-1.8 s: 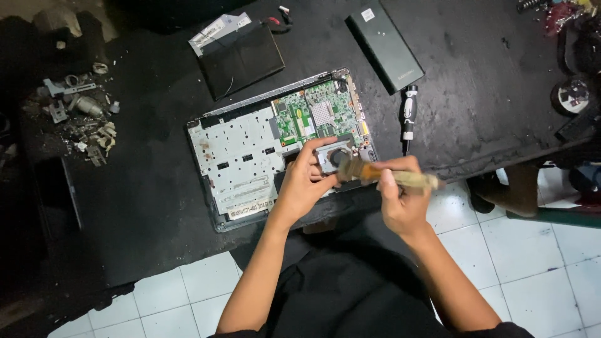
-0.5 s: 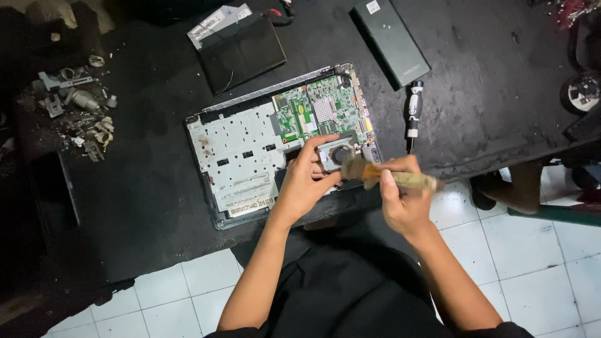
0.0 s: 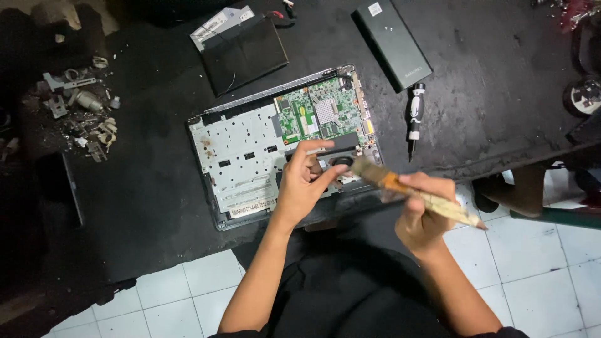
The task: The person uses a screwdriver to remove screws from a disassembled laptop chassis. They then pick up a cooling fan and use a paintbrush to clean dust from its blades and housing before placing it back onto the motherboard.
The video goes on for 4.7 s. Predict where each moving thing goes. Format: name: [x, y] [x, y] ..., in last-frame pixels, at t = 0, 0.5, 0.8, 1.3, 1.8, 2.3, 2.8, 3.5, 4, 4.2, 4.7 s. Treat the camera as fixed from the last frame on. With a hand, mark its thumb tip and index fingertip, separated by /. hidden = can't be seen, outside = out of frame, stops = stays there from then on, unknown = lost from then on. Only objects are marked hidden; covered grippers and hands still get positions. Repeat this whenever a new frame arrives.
small laptop cooling fan: [335, 161] [332, 169] [335, 172] [348, 190] [345, 199] [352, 208] [350, 212] [347, 202] [339, 197] [345, 202] [341, 198]
wooden-handled paintbrush: [413, 192] [432, 189] [443, 176] [446, 191] [441, 203] [453, 206] [447, 210] [439, 203] [421, 206] [431, 198] [426, 207]
left hand: [347, 168]/[337, 143] [340, 174]/[330, 160] [330, 171]/[329, 168] [352, 182]/[353, 166] [350, 190]/[348, 174] [357, 199]/[356, 183] [354, 201]/[353, 186] [348, 194]/[349, 180] [333, 182]/[338, 173] [342, 191]/[348, 183] [337, 185]/[343, 176]
right hand: [405, 202]/[393, 179] [428, 203]/[416, 178] [460, 161]/[452, 167] [457, 172]/[455, 187] [448, 182]/[445, 189] [451, 190]/[445, 198] [440, 197]/[443, 201] [431, 182]/[428, 195] [409, 187]/[414, 201] [419, 179]/[421, 194] [419, 187]/[419, 202]

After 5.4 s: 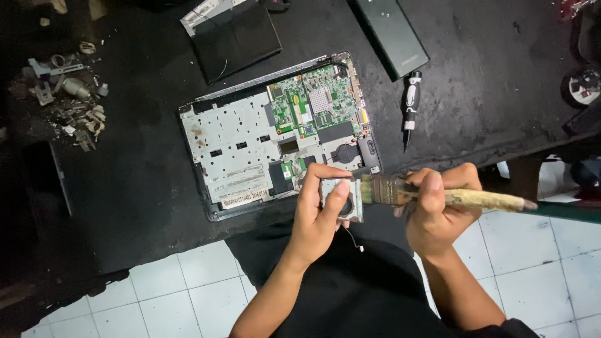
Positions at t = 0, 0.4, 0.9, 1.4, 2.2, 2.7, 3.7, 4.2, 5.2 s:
small laptop cooling fan: [344, 199] [342, 198] [342, 199] [347, 202] [333, 190] [330, 192] [338, 198] [337, 195] [334, 194]
wooden-handled paintbrush: [441, 196] [443, 199] [445, 200] [448, 207] [422, 209] [430, 221] [424, 207] [424, 206] [456, 179]
left hand: [341, 184]/[348, 176] [339, 183]/[344, 175] [338, 185]/[344, 176] [346, 189]/[348, 180] [329, 174]/[335, 168] [314, 168]/[329, 172] [326, 175]/[342, 176] [325, 174]/[339, 175] [328, 169]/[336, 176]
right hand: [422, 171]/[424, 195] [429, 175]/[432, 198] [435, 175]/[435, 198] [432, 182]/[442, 203] [398, 189]/[409, 209] [411, 200]/[425, 220] [415, 182]/[419, 204] [416, 183]/[422, 202] [463, 171]/[440, 173]

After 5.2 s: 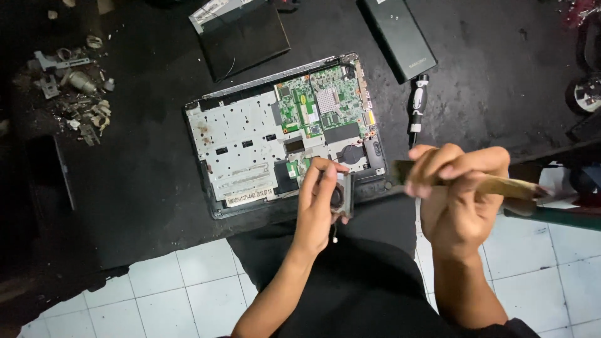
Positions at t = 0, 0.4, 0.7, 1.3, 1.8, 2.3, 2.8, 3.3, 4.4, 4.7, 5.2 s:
small laptop cooling fan: [341, 194] [359, 198] [363, 199] [362, 190] [355, 192] [347, 194] stops
wooden-handled paintbrush: [467, 182] [460, 191] [451, 175] [429, 154] [430, 170] [439, 178] [440, 179] [443, 184] [444, 184] [442, 179] [439, 180]
left hand: [335, 169]/[343, 177] [345, 179]/[359, 177] [350, 183]/[360, 178] [347, 177]/[356, 176] [344, 177]/[351, 175] [334, 178]/[343, 179] [336, 178]/[347, 174] stops
right hand: [474, 174]/[449, 176] [515, 162]/[466, 200] [498, 146]/[459, 182] [464, 111]/[445, 159] [467, 131]/[438, 176] [484, 141]/[450, 186] [484, 145]/[449, 187] [483, 150]/[447, 192] [488, 148]/[450, 191] [486, 143]/[450, 189] [479, 143]/[442, 186]

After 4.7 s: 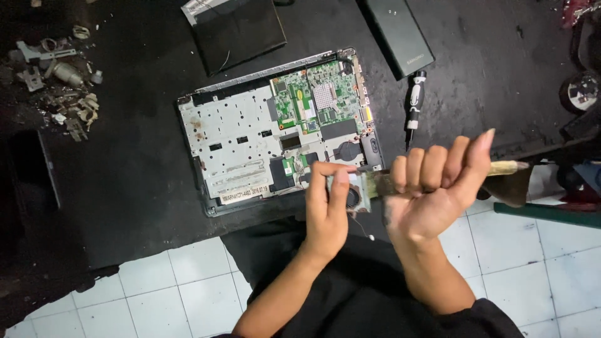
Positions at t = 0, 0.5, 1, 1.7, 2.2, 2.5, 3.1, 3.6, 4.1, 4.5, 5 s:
small laptop cooling fan: [351, 192] [349, 191] [340, 186] [338, 185] [342, 188] [328, 199] [337, 216] [328, 201] [326, 182] stops
wooden-handled paintbrush: [443, 176] [440, 177] [436, 182] [419, 183] [421, 177] [455, 185] [430, 184] [438, 180] [389, 194] [379, 199] [387, 209]
left hand: [341, 175]/[351, 172] [339, 173]/[348, 173] [329, 165]/[342, 163] [326, 168]/[337, 167] [330, 172]/[340, 172] [323, 171]/[339, 178] [336, 184]/[351, 197] [315, 177]/[342, 179] [278, 188]/[329, 161] [271, 188]/[329, 160] [273, 185]/[328, 160]
right hand: [488, 140]/[450, 186] [481, 140]/[443, 183] [485, 149]/[448, 192] [456, 146]/[422, 190] [462, 138]/[427, 185] [502, 145]/[476, 195] [458, 126]/[458, 176] [493, 136]/[471, 186] [385, 190]/[376, 189] [374, 199]/[368, 199] [393, 192]/[379, 214]

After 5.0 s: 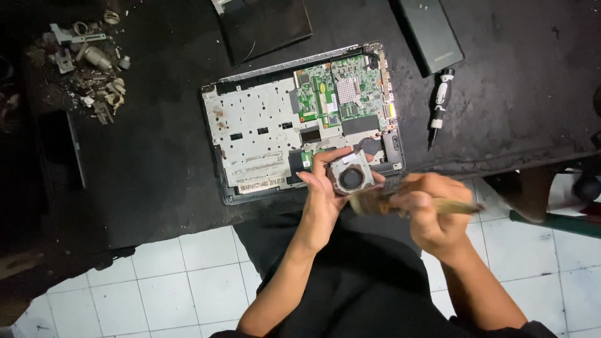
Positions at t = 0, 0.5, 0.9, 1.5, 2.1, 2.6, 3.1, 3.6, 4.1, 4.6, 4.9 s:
small laptop cooling fan: [350, 175] [352, 177] [350, 167] [356, 184] [360, 185] [304, 170] [327, 171] [369, 186] [435, 144] [417, 138] [419, 143]
wooden-handled paintbrush: [413, 205] [395, 191] [458, 189] [477, 187] [426, 200] [528, 151] [474, 107] [472, 116] stops
left hand: [294, 175]/[350, 153] [285, 180]/[351, 158] [334, 170]/[347, 135] [375, 214]/[353, 143] [378, 211]/[361, 151] [296, 179]/[295, 143] [323, 174]/[324, 167] [376, 187]/[373, 180] [369, 147]/[367, 143] [366, 145]/[368, 136] [373, 153]/[377, 145]
right hand: [418, 189]/[399, 210] [395, 194]/[380, 182] [489, 181]/[459, 183] [517, 191]/[484, 186] [429, 193]/[420, 198] [582, 112]/[522, 127] [481, 97]/[489, 93] [384, 194]/[384, 182] [458, 150]/[453, 149] [439, 143]/[440, 133] [440, 146]/[442, 136]

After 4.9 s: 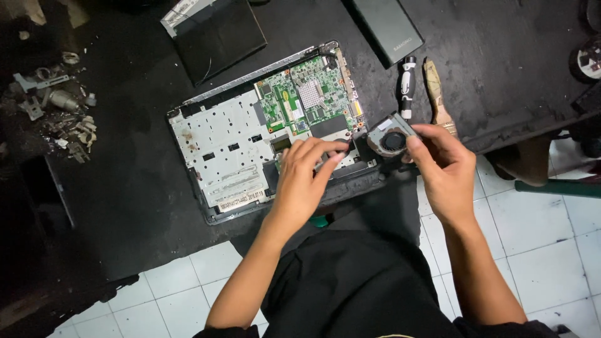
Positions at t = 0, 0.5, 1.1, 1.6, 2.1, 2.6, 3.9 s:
small laptop cooling fan: [391, 137] [341, 139] [336, 150] stops
left hand: [340, 156]/[344, 147] [381, 211]/[373, 183] [387, 227]/[385, 199] [383, 224]/[381, 197] [359, 196]/[343, 142] [356, 183]/[343, 137] [357, 158]/[342, 123]
right hand: [410, 139]/[410, 128] [348, 129]/[340, 116] [342, 142]/[335, 131] [343, 139]/[335, 127] [375, 116]/[377, 113] [350, 124]/[354, 124] [358, 128]/[355, 117]

